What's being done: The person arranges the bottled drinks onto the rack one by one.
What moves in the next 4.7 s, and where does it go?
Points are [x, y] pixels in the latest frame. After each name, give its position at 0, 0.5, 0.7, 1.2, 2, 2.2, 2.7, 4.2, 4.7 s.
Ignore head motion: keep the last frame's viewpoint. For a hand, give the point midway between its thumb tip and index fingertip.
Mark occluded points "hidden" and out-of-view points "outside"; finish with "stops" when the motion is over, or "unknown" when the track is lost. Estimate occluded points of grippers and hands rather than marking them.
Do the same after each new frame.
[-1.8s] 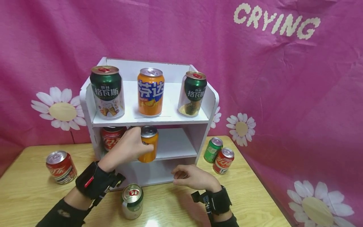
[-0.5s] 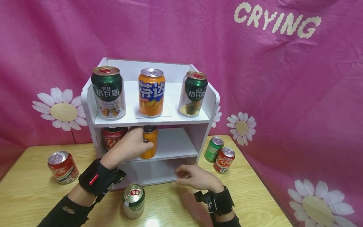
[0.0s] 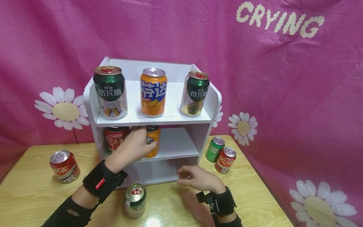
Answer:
left hand: [157, 134] [156, 137] [157, 136] [157, 136] [158, 133] [159, 134] [158, 134] [157, 139] [130, 166]
right hand: [179, 176] [180, 176] [180, 176] [180, 176] [180, 176] [180, 176] [180, 176] [181, 176] [195, 169]

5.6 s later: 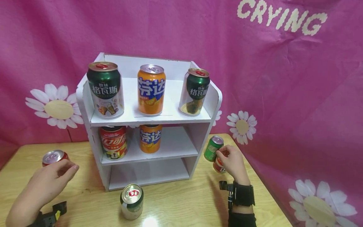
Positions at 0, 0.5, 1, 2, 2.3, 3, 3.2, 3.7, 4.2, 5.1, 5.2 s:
red Coca-Cola can: [221, 162] [221, 162] [221, 159] [220, 162] [220, 161] [220, 163] [218, 164] [195, 162] [185, 149] [182, 145] [182, 144]
left hand: [84, 164] [74, 160] [85, 161] [90, 161] [91, 161] stops
right hand: [219, 151] [225, 146] [224, 148] [221, 152] [220, 152] [219, 154] [217, 156] [196, 155] [185, 143] [184, 135] [185, 134]

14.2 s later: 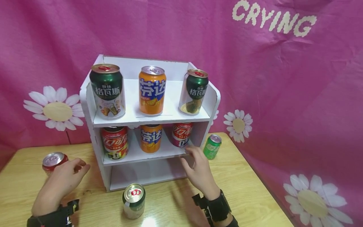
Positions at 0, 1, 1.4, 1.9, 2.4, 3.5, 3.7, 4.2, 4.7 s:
dark green and white kvass can: [134, 201] [134, 201] [134, 201] [133, 199] [130, 197] [133, 178] [132, 177] [130, 175] [129, 175]
right hand: [186, 152] [193, 174] [153, 191] [132, 191] [129, 191] [131, 174] [130, 174] [129, 172] [129, 167]

